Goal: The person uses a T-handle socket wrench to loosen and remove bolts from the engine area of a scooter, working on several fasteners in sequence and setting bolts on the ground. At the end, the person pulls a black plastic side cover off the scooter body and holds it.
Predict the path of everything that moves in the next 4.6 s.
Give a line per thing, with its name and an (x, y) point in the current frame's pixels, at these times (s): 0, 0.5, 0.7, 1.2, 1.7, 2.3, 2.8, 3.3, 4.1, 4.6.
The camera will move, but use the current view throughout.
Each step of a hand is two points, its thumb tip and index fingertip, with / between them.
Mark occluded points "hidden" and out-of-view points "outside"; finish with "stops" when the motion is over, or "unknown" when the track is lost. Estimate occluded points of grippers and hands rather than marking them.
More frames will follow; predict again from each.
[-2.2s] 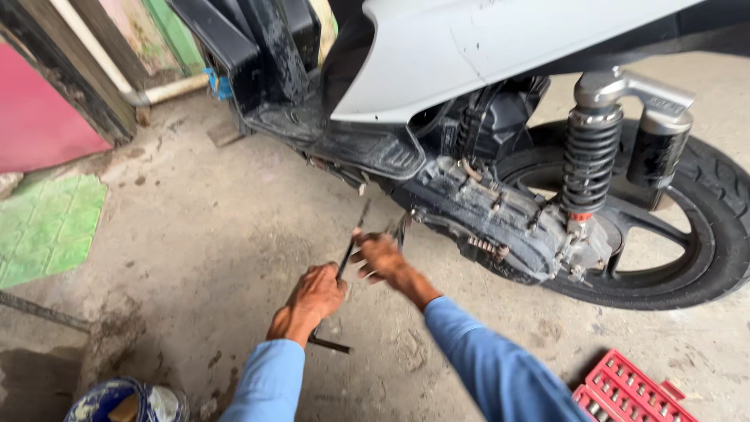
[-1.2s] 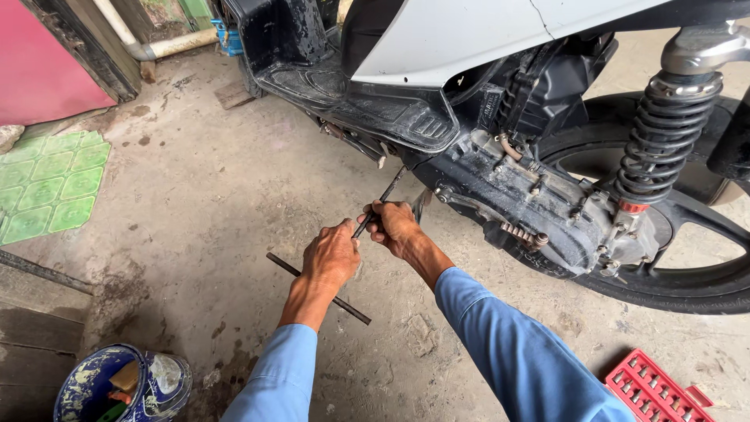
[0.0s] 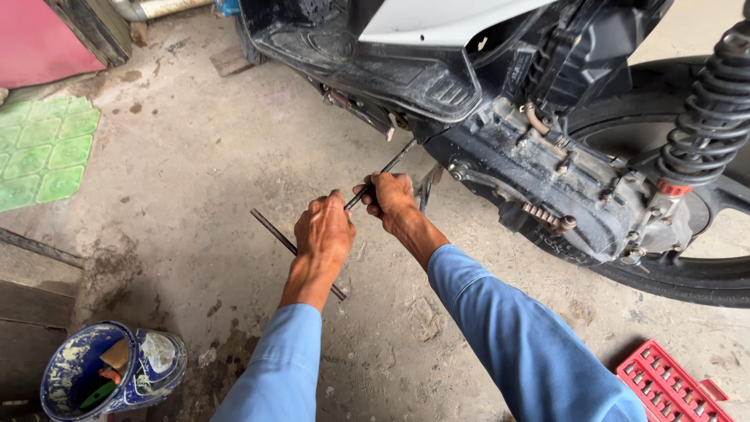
T-handle socket wrench: (350, 205) (353, 205) (354, 204) (366, 198) (359, 204) (364, 194) (360, 190) stops
left hand: (348, 215)/(340, 209) (352, 221)/(346, 216) (352, 220)/(346, 216) (365, 203)/(354, 200) (376, 201)/(357, 179) (372, 211)/(353, 186) (371, 199)/(352, 177) (371, 201)/(358, 187) (378, 210)/(360, 185) (375, 205)/(359, 185)
right hand: (376, 174)/(365, 181) (378, 177)/(367, 182) (379, 176)/(368, 183) (377, 172)/(376, 185) (373, 168)/(375, 184) (378, 173)/(374, 184) (376, 167)/(374, 180) (372, 166)/(376, 182) stops

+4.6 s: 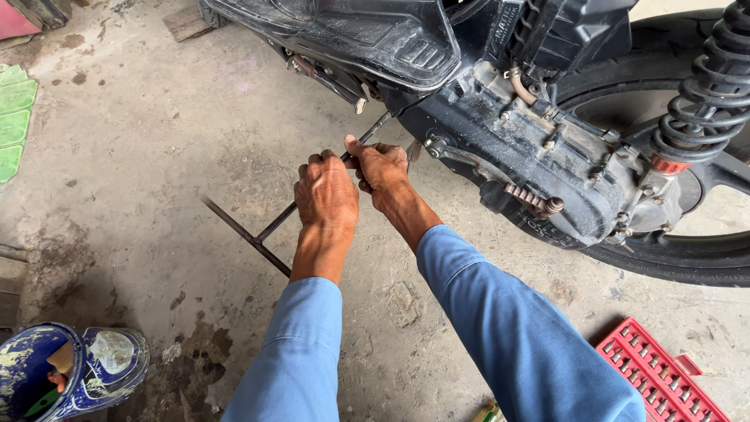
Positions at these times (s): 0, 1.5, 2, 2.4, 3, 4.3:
T-handle socket wrench: (329, 173) (320, 176) (320, 178) (321, 175) (322, 178) (320, 190)
left hand: (349, 183)/(331, 162) (336, 179)/(323, 166) (334, 174)/(325, 175) stops
right hand: (349, 137)/(353, 159) (339, 143)/(344, 159) (344, 142)/(342, 158) (346, 141)/(342, 153) (340, 142)/(345, 160) (398, 120)/(393, 117)

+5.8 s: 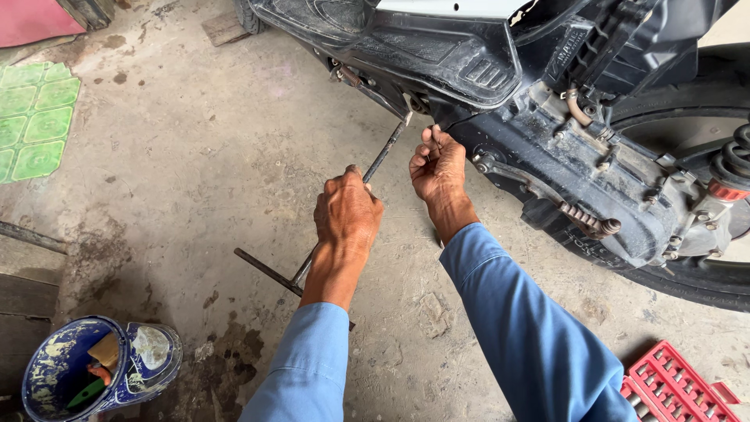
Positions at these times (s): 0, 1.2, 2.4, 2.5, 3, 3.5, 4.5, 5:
T-handle socket wrench: (352, 200) (330, 208) (343, 195) (343, 196) (354, 194) (346, 192) (346, 191) (372, 186)
small metal bolt: (431, 134) (357, 253) hidden hidden hidden hidden hidden hidden
left hand: (368, 194)/(361, 190) (347, 206)/(337, 198) (358, 194)/(348, 184) (359, 195)/(349, 185) (371, 189)/(362, 181) (363, 192)/(353, 186) (360, 190)/(352, 187) (389, 185)/(384, 173)
right hand: (436, 127)/(435, 130) (360, 258)/(362, 262) (468, 116)/(447, 110) (468, 112)/(451, 103) (465, 112)/(468, 108) (459, 112)/(466, 114) (456, 112)/(464, 111) (409, 152)/(395, 154)

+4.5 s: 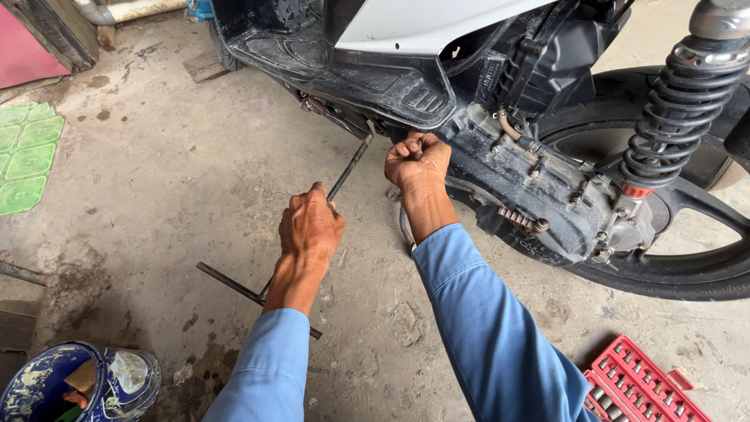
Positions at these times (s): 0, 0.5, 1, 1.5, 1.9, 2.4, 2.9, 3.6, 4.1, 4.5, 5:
T-handle socket wrench: (319, 212) (343, 207) (357, 201) (356, 196) (356, 192) (347, 182) (356, 193) (351, 185) (359, 191) stops
left hand: (332, 210)/(325, 208) (358, 204)/(353, 194) (369, 196)/(367, 186) (370, 198)/(368, 177) (373, 196)/(366, 186) (364, 190)/(356, 165) (372, 202)/(359, 172) (370, 192)/(362, 189) (372, 204)/(356, 165) (368, 194)/(358, 175) (374, 206)/(358, 176)
right hand: (418, 136)/(424, 135) (376, 174)/(363, 177) (391, 164)/(378, 172) (395, 161)/(383, 166) (389, 159)/(386, 171) (384, 156)/(377, 166) (382, 157)/(383, 172) (385, 150)/(378, 164) (381, 152)/(387, 170) stops

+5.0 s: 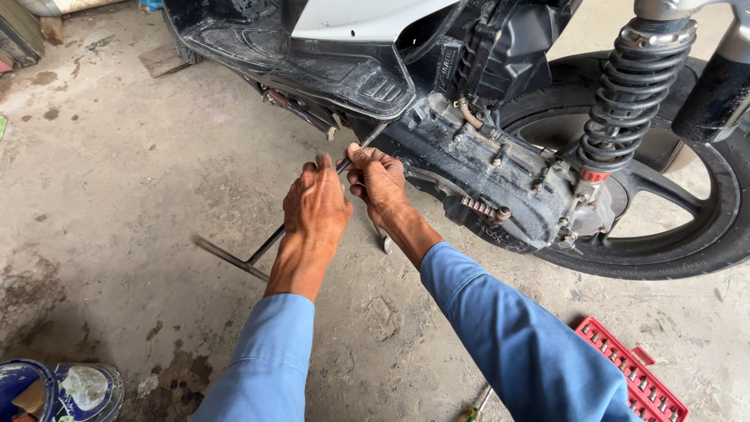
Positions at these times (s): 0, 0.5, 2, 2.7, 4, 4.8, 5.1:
T-handle socket wrench: (325, 188) (323, 187) (326, 190) (303, 195) (270, 213) (265, 219) (267, 219)
left hand: (341, 200)/(323, 170) (339, 194)/(325, 164) (340, 197)/(325, 161) (321, 202)/(308, 165) (289, 218)/(270, 180) (283, 221)/(264, 185) (283, 221)/(265, 184)
right hand: (350, 144)/(352, 158) (351, 141)/(353, 159) (352, 138)/(362, 160) (371, 137)/(392, 127) (393, 130)/(388, 124) (389, 129)/(384, 122) (389, 126)/(384, 123)

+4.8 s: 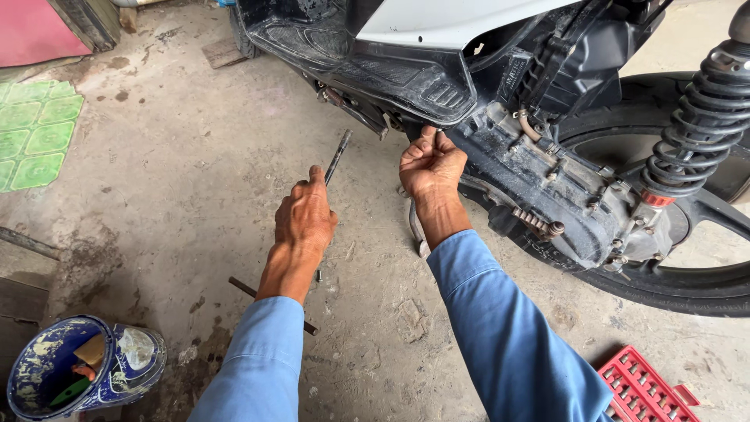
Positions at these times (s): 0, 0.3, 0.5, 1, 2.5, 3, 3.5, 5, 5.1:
small metal bolt: (438, 131) (437, 131) (439, 131) (438, 133) hidden (333, 280) stops
right hand: (439, 134)/(435, 127) (439, 131)/(435, 128) (438, 132)/(434, 126) (439, 131)/(434, 127) (343, 273)/(351, 284) (371, 205)/(376, 213) (485, 109)/(492, 108) (499, 56)/(500, 54) (499, 55)/(500, 54)

